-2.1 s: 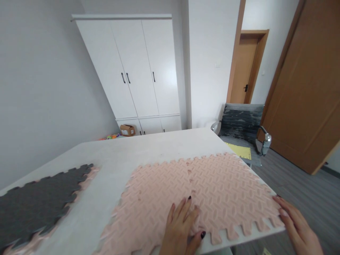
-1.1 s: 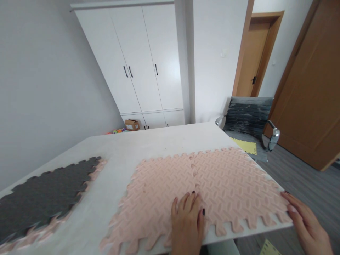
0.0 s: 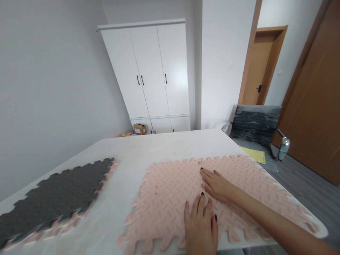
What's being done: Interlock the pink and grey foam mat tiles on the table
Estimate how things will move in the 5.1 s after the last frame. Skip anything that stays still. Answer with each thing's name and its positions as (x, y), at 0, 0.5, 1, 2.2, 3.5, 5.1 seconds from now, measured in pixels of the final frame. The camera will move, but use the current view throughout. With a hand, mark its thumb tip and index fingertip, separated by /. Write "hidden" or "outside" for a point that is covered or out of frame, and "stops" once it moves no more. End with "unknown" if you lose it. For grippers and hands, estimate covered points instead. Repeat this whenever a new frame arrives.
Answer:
left hand: (210, 218)/(213, 201) (209, 217)/(211, 201) (209, 216)/(211, 200) (214, 220)/(213, 202) (149, 198)/(148, 190) unknown
right hand: (203, 185)/(199, 173) (202, 182)/(198, 170) (201, 165)/(198, 161) (203, 168)/(199, 162) (263, 175)/(256, 168) (257, 227)/(243, 207)

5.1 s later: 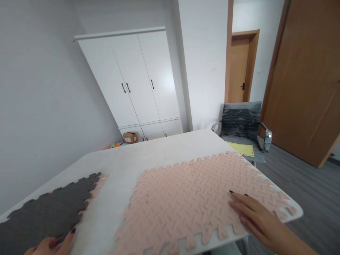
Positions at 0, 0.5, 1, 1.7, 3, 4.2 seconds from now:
right hand: (243, 219)/(230, 202) (253, 233)/(240, 213) (253, 229)/(242, 207) (243, 190)/(236, 187) (225, 152)/(224, 149) (222, 155)/(217, 153)

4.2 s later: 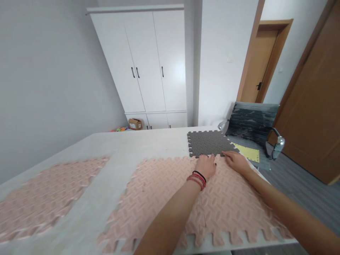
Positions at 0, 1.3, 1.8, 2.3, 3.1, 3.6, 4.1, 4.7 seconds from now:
pink foam mat tile: (53, 191) (53, 191) (53, 191) (53, 191) (53, 191) (83, 155) (98, 136) (166, 144)
right hand: (228, 157)/(222, 153) (234, 155)/(233, 152) stops

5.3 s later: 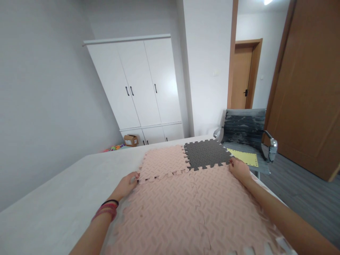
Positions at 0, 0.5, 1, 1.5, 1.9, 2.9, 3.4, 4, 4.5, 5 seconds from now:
left hand: (140, 178)/(139, 179) (142, 179)/(139, 178) (141, 181)/(137, 177) (142, 181)/(140, 176) (144, 182)/(142, 175) (148, 182)/(148, 176) (149, 182)/(148, 179) (151, 183)/(150, 177) (154, 184)/(153, 178) (160, 185)/(158, 176)
right hand: (231, 163)/(231, 163) (208, 164)/(205, 161) (188, 166)/(187, 162) (190, 166)/(189, 163) (192, 167)/(188, 163) (187, 168)/(187, 163) (187, 168)/(187, 164) (187, 169)/(187, 164) (186, 169)/(187, 169) (190, 170)/(189, 171)

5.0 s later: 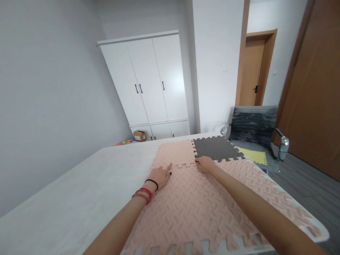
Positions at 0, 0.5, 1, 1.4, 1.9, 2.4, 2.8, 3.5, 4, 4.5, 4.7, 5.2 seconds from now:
left hand: (170, 175)/(168, 167) (178, 173)/(177, 165) (191, 173)/(189, 165) (193, 173)/(190, 166) (193, 173)/(189, 166) (193, 172)/(190, 166) (192, 171)/(188, 166) (188, 168)/(186, 166) (188, 166)/(185, 168) (188, 165)/(185, 166) (188, 164)/(185, 166) (183, 164)/(180, 164)
right hand: (198, 163)/(197, 163) (201, 164)/(198, 165) (199, 163)/(197, 160) (201, 161)/(196, 156) (193, 159)/(192, 156) (191, 154)/(192, 151) (193, 149)/(191, 147) (190, 148)/(191, 148) (186, 146)/(189, 143) (187, 143)/(188, 139) (188, 144)/(189, 141) (222, 144)/(222, 140)

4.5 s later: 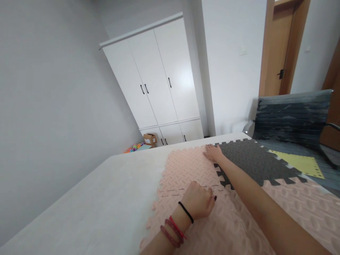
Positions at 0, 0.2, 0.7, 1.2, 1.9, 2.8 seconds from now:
grey foam mat tile: (252, 161) (252, 161) (241, 162) (245, 161) (241, 160) (242, 160)
left hand: (215, 198)/(209, 197) (215, 197)/(209, 196) (205, 194)/(200, 193) unknown
right hand: (204, 151)/(206, 145) (206, 152)/(207, 148) (259, 154)/(258, 147) (274, 162)/(271, 155) (268, 160)/(266, 154) (269, 160)/(270, 154)

